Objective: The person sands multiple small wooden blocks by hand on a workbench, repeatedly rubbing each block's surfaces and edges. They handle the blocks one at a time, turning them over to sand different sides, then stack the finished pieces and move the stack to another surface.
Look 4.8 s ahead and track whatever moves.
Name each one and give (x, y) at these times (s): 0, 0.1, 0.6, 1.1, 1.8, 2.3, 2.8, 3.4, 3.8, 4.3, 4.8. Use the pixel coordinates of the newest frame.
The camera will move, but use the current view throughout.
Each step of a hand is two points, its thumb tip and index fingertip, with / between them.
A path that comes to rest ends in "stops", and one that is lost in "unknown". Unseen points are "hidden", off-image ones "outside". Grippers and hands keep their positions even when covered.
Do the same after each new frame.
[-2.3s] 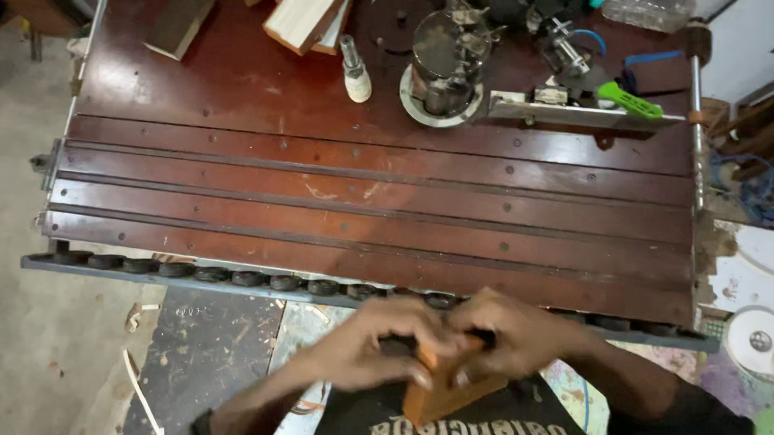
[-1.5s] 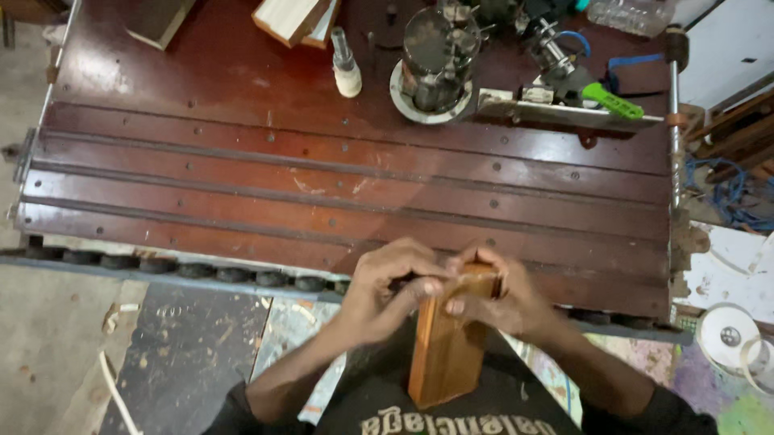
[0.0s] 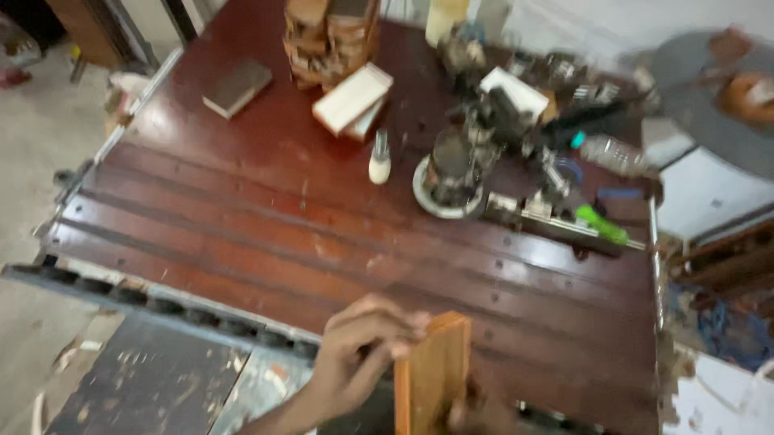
light brown wooden block: (433, 381) (433, 368) (420, 380) (363, 125) (342, 101) stops
dark brown wooden block: (237, 87) (237, 87) (237, 87) (237, 87) (239, 163) (392, 220) (415, 230) (442, 240) (405, 213) (350, 218) (359, 226)
left hand: (418, 337)/(424, 324) (406, 350)/(402, 345) (389, 345)/(401, 340) (365, 174)/(345, 130) (261, 177)/(248, 141) (400, 316)/(400, 301) (395, 247)/(383, 218) (417, 252)/(404, 235) (369, 200)/(361, 188) (326, 206)/(326, 198) (344, 250)/(334, 215)
right hand: (432, 356)/(432, 326) (432, 370)/(430, 335) (449, 392)/(424, 342) (385, 196)/(378, 166) (333, 250)/(344, 219) (396, 250)/(408, 211) (409, 250)/(417, 217) (434, 261)/(438, 234) (391, 233)/(394, 212) (345, 237)/(327, 225) (381, 249)/(356, 243)

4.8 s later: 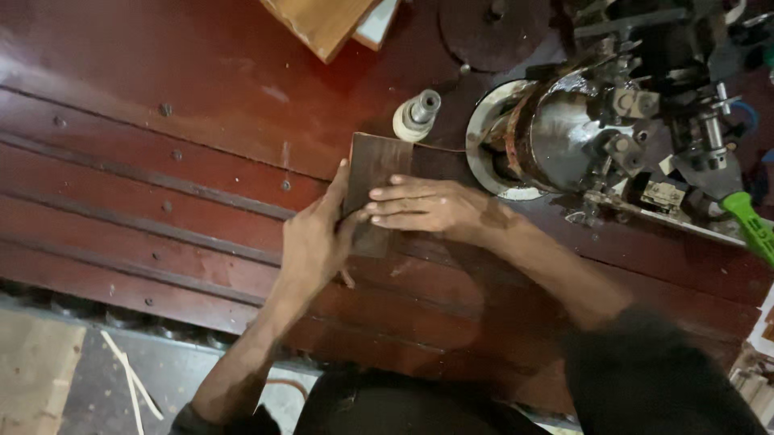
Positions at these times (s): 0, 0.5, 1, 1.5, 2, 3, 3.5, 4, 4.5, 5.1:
dark brown wooden block: (376, 193) (397, 188) (345, 131) (440, 288) (406, 268) (447, 295) (429, 290) (411, 285) (415, 268) (404, 280)
left hand: (355, 219)/(336, 168) (377, 206)/(327, 169) (357, 137)/(292, 97) (455, 275)/(397, 200) (491, 327)/(505, 240) (557, 360)/(554, 261) outside/(650, 418) (557, 384)/(577, 297) (492, 307)/(494, 238) (549, 317)/(510, 228)
right hand: (408, 221)/(374, 221) (440, 254)/(397, 213) (468, 379)/(441, 357) (420, 301)/(451, 258) (438, 298)/(446, 280) (441, 286)/(446, 268) (439, 292)/(449, 276) (450, 268)/(472, 250) (439, 275)/(456, 248) (429, 273)/(441, 252)

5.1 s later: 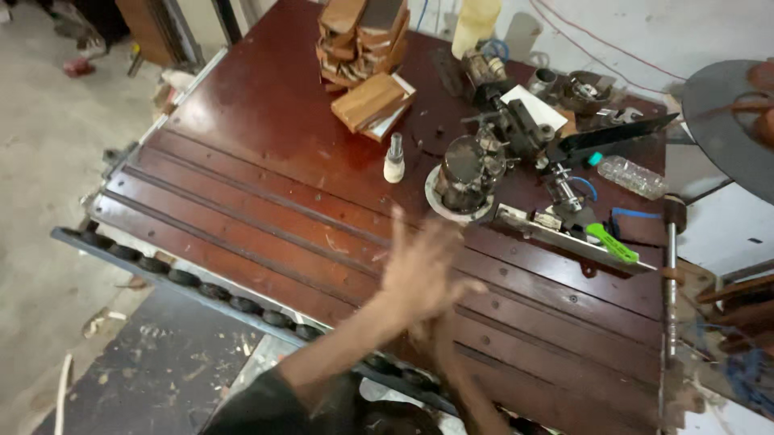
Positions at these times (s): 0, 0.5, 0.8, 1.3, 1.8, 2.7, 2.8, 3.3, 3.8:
dark brown wooden block: (383, 300) (372, 303) (384, 314) (407, 305) (395, 291) (396, 297) (395, 297) (389, 301) (405, 295)
left hand: (473, 281)/(449, 234) (441, 293)/(431, 234) (434, 313)/(435, 265) (467, 275)/(463, 218) (487, 295)/(489, 238) (491, 310)/(483, 253) (487, 304)/(475, 245) (439, 270)/(425, 216) (508, 254)/(509, 143)
right hand: (405, 308)/(416, 294) (397, 324)/(408, 308) (407, 328)/(416, 310) (407, 309)/(418, 293) (398, 308)/(407, 290) (393, 318)/(407, 298) (390, 319)/(405, 298) (401, 317)/(416, 297) (407, 316)/(424, 284)

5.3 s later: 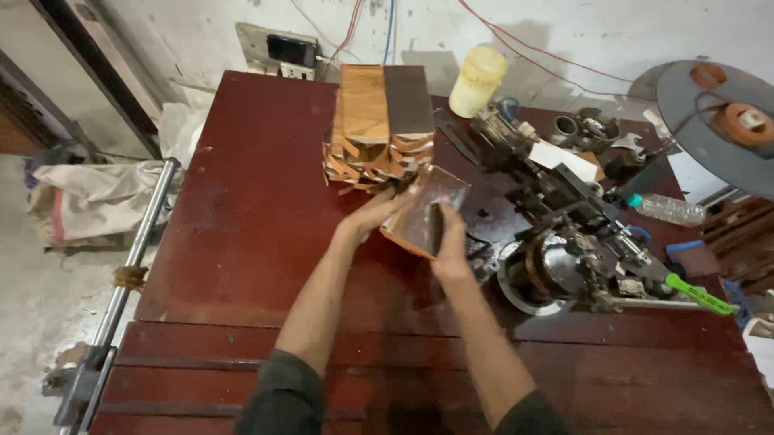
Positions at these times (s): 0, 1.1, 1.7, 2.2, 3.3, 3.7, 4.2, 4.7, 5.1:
dark brown wooden block: (426, 211) (251, 163) stops
left hand: (417, 203)/(390, 197) (243, 165)/(239, 171) (320, 126)/(339, 124) (373, 140)/(354, 138) (350, 226)/(340, 213) (371, 202)/(360, 198) (367, 197)/(355, 188) (364, 188)/(351, 178) (370, 186)/(356, 174)
right hand: (440, 200)/(434, 197) (256, 146)/(270, 145) (458, 106)/(454, 106) (439, 104)/(430, 111) (388, 352)/(390, 344) (394, 348)/(397, 345) (400, 347)/(399, 343) stops

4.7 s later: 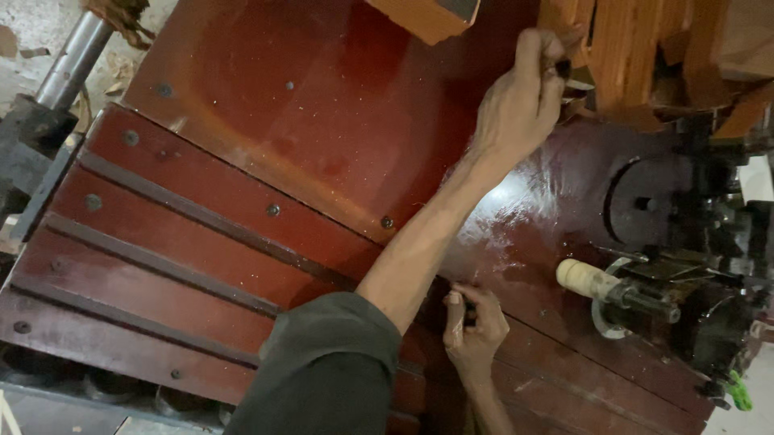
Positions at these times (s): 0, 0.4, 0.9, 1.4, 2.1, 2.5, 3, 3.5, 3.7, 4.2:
tall double stack of edge-banded wooden blocks: (653, 58) (653, 58) (653, 58) (653, 58) (653, 58) (653, 58) outside outside outside outside
left hand: (554, 71)/(553, 42) (571, 75)/(570, 41) (595, 83)/(612, 36) (611, 82)/(639, 38) (625, 73)/(653, 38) (597, 24)/outside (594, 28)/outside outside outside (559, 128)/(543, 112)
right hand: (457, 292)/(457, 286) (456, 290)/(459, 286) (457, 288)/(459, 287) (452, 287)/(458, 284) (443, 280)/(454, 280) outside outside outside (742, 3)/(721, 4) (708, 124)/(698, 117)

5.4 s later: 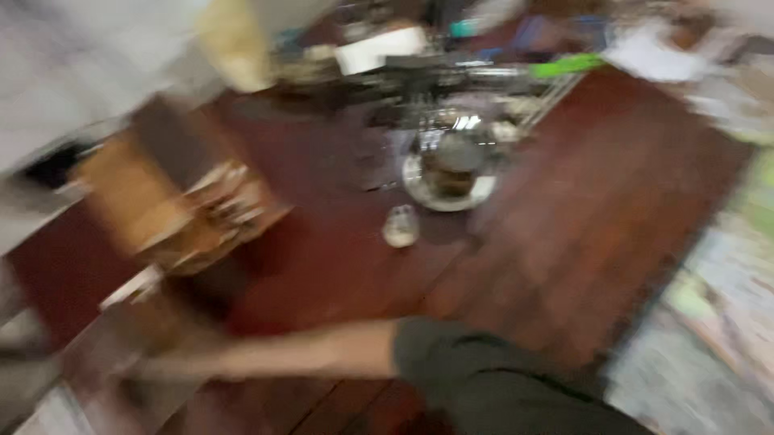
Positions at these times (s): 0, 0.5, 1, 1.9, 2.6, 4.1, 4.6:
dark brown wooden block: (151, 344) (117, 333) (132, 343) (116, 316) (130, 269) outside outside
tall double stack of edge-banded wooden blocks: (179, 187) (179, 187) (179, 187) (179, 187) (190, 199) outside outside
left hand: (104, 355)/(116, 336) (93, 340)/(107, 323) (94, 348)/(122, 327) (65, 313)/(100, 293) (101, 259)/(106, 240) outside outside
right hand: (102, 366)/(103, 334) (107, 312)/(132, 300) (120, 339)/(146, 312) (182, 152)/(178, 123) (214, 133)/(204, 154) (563, 360)/(552, 373) (616, 380)/(608, 395)

